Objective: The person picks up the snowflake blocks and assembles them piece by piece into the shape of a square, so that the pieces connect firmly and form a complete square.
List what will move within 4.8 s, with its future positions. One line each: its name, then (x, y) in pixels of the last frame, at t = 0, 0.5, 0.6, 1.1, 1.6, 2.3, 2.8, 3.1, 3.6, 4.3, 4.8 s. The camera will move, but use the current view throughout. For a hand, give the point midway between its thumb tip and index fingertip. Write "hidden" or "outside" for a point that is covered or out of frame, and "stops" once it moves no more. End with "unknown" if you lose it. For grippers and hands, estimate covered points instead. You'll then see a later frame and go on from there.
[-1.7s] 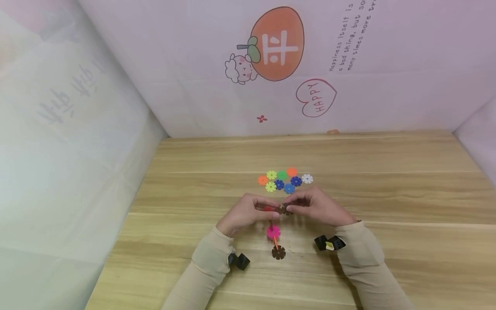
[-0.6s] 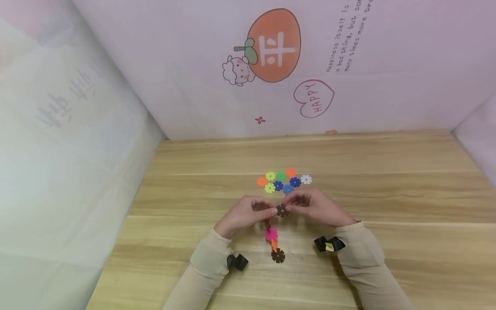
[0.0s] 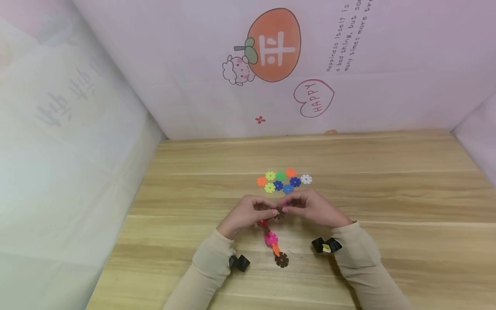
light blue snowflake block: (288, 189) (288, 189) (288, 189) (288, 189) (288, 189) (291, 196) (289, 196) (288, 199) (286, 202) (280, 208) (277, 209)
right hand: (285, 208) (305, 198) (306, 198) (301, 191) (294, 189) (294, 197) (293, 198) (292, 202) (290, 205) (286, 210) (282, 212)

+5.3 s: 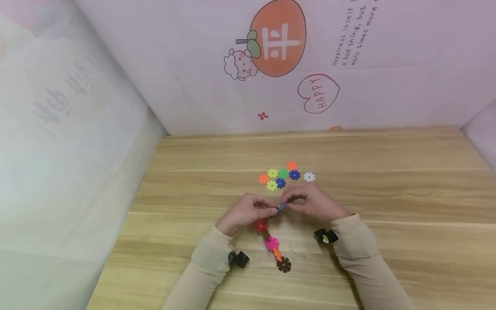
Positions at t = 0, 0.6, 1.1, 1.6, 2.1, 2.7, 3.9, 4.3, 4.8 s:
white snowflake block: (309, 177) (309, 177) (309, 177) (309, 177) (309, 175) (307, 181) (284, 197) (282, 200) (279, 202)
right hand: (288, 207) (285, 207) (305, 191) (318, 179) (315, 176) (312, 183) (288, 198) (285, 200) (284, 201)

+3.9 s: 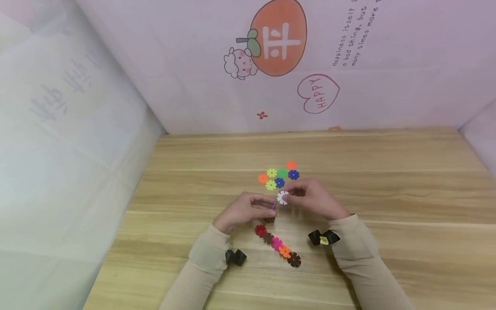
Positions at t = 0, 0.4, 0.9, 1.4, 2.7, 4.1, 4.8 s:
chain of multicolored snowflake blocks: (268, 238) (269, 238) (267, 239) (270, 238) (266, 238) (265, 231) (265, 227)
brown snowflake block: (270, 219) (270, 219) (268, 220) (270, 219) (264, 216) (257, 211) (258, 209)
light blue snowflake block: (274, 206) (275, 207) (274, 209) hidden (266, 209) (258, 203) (258, 200)
white snowflake block: (283, 197) (281, 200) (278, 202) (278, 203) (269, 200) (259, 192) (259, 190)
left hand: (282, 209) (283, 210) (282, 211) (283, 210) (274, 201) (264, 194) (264, 192)
right hand: (287, 198) (284, 200) (283, 201) (281, 203) (285, 192) (277, 182) (277, 183)

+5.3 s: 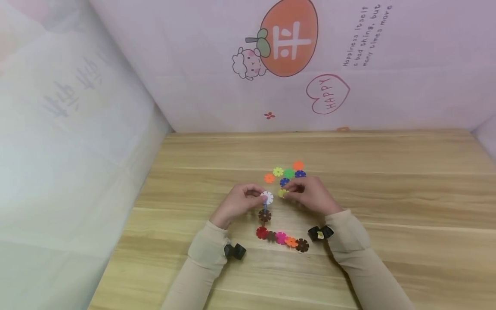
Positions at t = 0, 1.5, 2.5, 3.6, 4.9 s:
white snowflake block: (267, 197) (267, 200) (267, 202) (265, 202) (257, 195)
yellow snowflake block: (283, 193) (276, 200) (277, 204) (277, 204) (268, 195)
right hand: (288, 195) (282, 204) (283, 207) (298, 190) (291, 186)

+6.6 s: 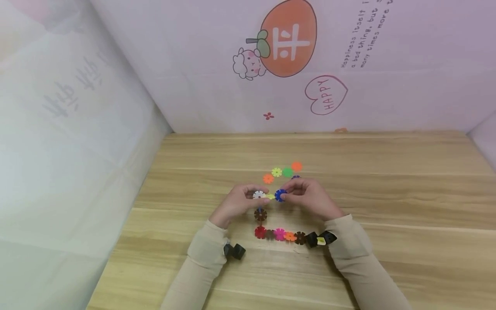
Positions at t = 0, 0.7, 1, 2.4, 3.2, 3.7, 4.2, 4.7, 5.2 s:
chain of multicolored snowflake blocks: (270, 234) (271, 235) (273, 236) (276, 242) stops
brown snowflake block: (260, 215) (261, 216) (262, 217) (260, 228) stops
light blue snowflake block: (260, 208) (260, 209) (262, 210) (256, 218) stops
white snowflake block: (259, 195) (259, 196) (259, 197) (251, 214) stops
yellow snowflake block: (270, 196) (270, 198) (269, 198) hidden hidden hidden hidden hidden (261, 208)
dark blue snowflake block: (280, 195) (278, 197) (277, 197) (270, 203) stops
dark blue snowflake block: (296, 177) (296, 177) (296, 177) (296, 177) (297, 179) (296, 186) (293, 189) (285, 194) (281, 198)
right hand: (286, 195) (284, 198) (283, 198) (303, 186) (301, 180) (300, 186) (295, 191) (289, 198) (286, 202)

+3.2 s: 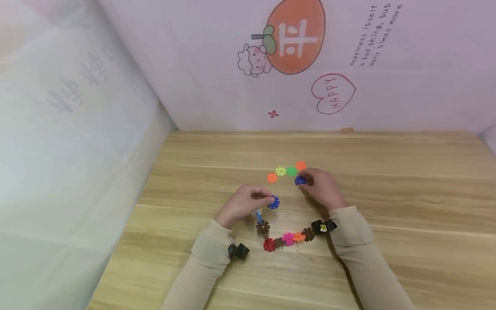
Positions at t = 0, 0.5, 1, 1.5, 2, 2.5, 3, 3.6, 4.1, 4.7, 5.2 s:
dark blue snowflake block: (300, 180) (299, 187) (295, 189) (287, 195) (283, 199) (283, 201) (280, 203) (279, 201) (276, 199) (273, 197) (271, 197)
right hand: (304, 180) (303, 187) (298, 192) (291, 198) (288, 202) (286, 204) (285, 205) (285, 203) (292, 197) (303, 184) (301, 177)

